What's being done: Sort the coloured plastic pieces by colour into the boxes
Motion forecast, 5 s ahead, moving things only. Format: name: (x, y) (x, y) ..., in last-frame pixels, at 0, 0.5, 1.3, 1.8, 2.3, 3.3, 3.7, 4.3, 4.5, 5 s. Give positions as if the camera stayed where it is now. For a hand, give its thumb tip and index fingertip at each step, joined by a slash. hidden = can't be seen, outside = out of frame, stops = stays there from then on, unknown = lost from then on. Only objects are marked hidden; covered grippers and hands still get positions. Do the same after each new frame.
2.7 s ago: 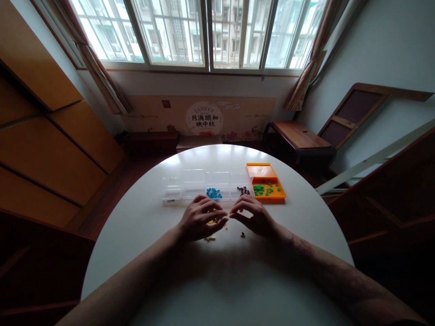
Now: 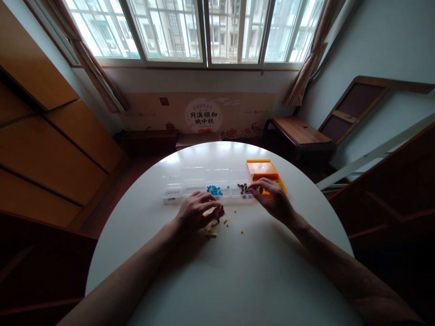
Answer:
small brown plastic piece: hidden hidden hidden hidden hidden hidden (224, 206) (236, 206) (249, 188) hidden
left hand: (218, 208)/(221, 208) (215, 219)/(217, 218) (219, 219)/(220, 218) (226, 213)/(226, 214) (232, 214)/(234, 213) (215, 217)/(220, 217) (224, 208)/(224, 212) (225, 209)/(226, 213) (211, 209)/(215, 209) (213, 214)/(214, 216)
right hand: (251, 190)/(249, 189) (252, 192)/(248, 191) (240, 209)/(237, 209) (235, 215)/(235, 210) (236, 212)/(235, 212) (246, 196)/(243, 195) (236, 212)/(234, 208) (238, 207)/(238, 208) (249, 189)/(249, 190) (246, 195)/(245, 195)

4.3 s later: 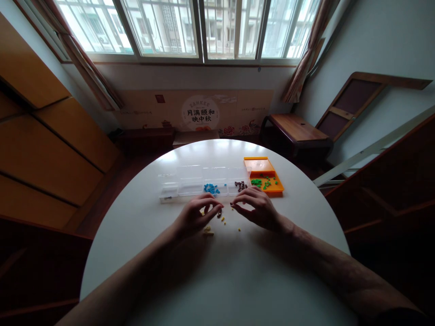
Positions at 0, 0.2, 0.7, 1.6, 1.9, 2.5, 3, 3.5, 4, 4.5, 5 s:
small brown plastic piece: (232, 205) (245, 186) hidden hidden hidden hidden hidden hidden hidden hidden hidden
small brown plastic piece: hidden hidden hidden hidden hidden hidden (216, 206) (230, 206) (232, 205) (231, 211) (229, 210)
left hand: (221, 208)/(222, 211) (207, 208)/(211, 207) (209, 213)/(210, 214) (210, 212)/(211, 214) (215, 213)/(215, 213) (214, 212)/(216, 213) (215, 207)/(215, 210) (231, 208)/(229, 212) (233, 207)/(232, 210) (230, 213)/(227, 212) (228, 213)/(228, 211)
right hand: (233, 206)/(234, 206) (245, 187)/(245, 188) (242, 193)/(241, 193) (241, 197)/(238, 197) (240, 198)/(237, 197) (239, 199)/(236, 199) (238, 201)/(235, 200) (231, 215)/(231, 209) (235, 210)/(233, 209) (233, 213)/(232, 212) (233, 213)/(231, 210)

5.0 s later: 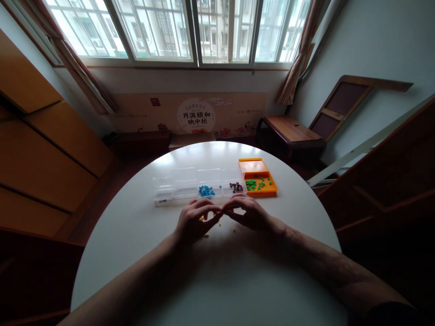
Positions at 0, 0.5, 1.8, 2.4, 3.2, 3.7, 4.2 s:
small brown plastic piece: (222, 212) (221, 212) (220, 212) (220, 212) (239, 189) hidden hidden
left hand: (221, 214)/(221, 212) (218, 213)/(219, 214) (219, 214)/(219, 214) (220, 216)/(221, 215) (204, 210)/(206, 209) (208, 209)/(208, 210) (211, 208)/(211, 211)
right hand: (225, 214)/(223, 212) (225, 215)/(223, 214) (223, 216)/(222, 213) (223, 215)/(222, 213) (240, 189)/(240, 184) (236, 196)/(233, 194) (228, 209)/(225, 205)

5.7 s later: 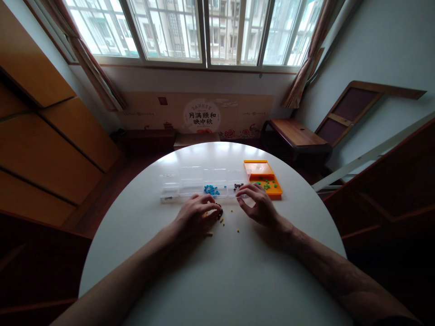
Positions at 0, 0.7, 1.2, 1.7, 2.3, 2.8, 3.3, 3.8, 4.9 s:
small brown plastic piece: (220, 210) (222, 207) (225, 214) (247, 185) hidden hidden hidden hidden hidden
small brown plastic piece: hidden hidden hidden hidden (219, 207) (226, 213) (242, 189) hidden hidden
small brown plastic piece: hidden hidden hidden hidden hidden hidden hidden (217, 205) (226, 211)
left hand: (218, 211)/(220, 212) (221, 208)/(221, 208) (224, 217)/(223, 216) (212, 209)/(212, 207) (218, 208)/(217, 209) (224, 215)/(223, 214) (212, 205)/(214, 202) (215, 205)/(215, 206) (224, 213)/(222, 212)
right hand: (239, 199)/(238, 199) (231, 212)/(228, 209) (229, 215)/(227, 216) (248, 187)/(247, 186) (235, 204)/(233, 204) (228, 216)/(229, 216) (244, 190)/(243, 192) (243, 193)/(241, 192) (230, 210)/(228, 212)

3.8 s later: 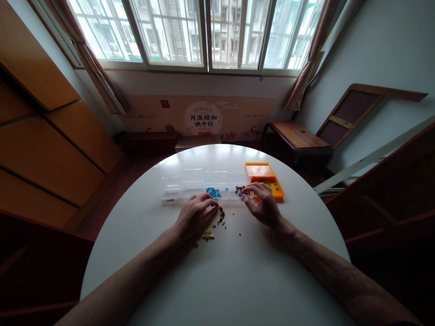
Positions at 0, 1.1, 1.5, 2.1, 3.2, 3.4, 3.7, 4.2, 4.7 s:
small brown plastic piece: (219, 207) (229, 213) (248, 187) hidden hidden hidden hidden hidden hidden
small brown plastic piece: hidden hidden hidden (220, 211) (221, 209) (226, 214) (227, 216) (228, 216) (246, 190)
left hand: (217, 208)/(217, 209) (226, 216)/(225, 215) (221, 221)/(220, 216) (219, 215)/(216, 217) (220, 210)/(220, 212) (225, 214)/(223, 214) (227, 217)/(224, 217) (227, 216)/(224, 219) (217, 209)/(220, 208)
right hand: (245, 196)/(243, 195) (232, 213)/(231, 215) (250, 189)/(249, 189) (244, 197)/(242, 197) (236, 210)/(234, 208) (231, 219)/(229, 217) (230, 218)/(230, 217) (230, 218)/(230, 218) (247, 191)/(247, 194)

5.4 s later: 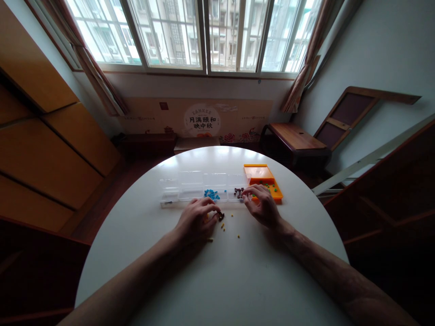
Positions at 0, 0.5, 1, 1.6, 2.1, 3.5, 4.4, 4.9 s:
small brown plastic piece: hidden (219, 213) (220, 209) (226, 215) (236, 200) hidden hidden hidden
right hand: (245, 197)/(243, 197) (243, 198)/(242, 198) (240, 203)/(238, 202) (229, 217)/(228, 217) (239, 201)/(238, 203) (231, 215)/(230, 217) (244, 199)/(242, 199) (241, 204)/(239, 205)

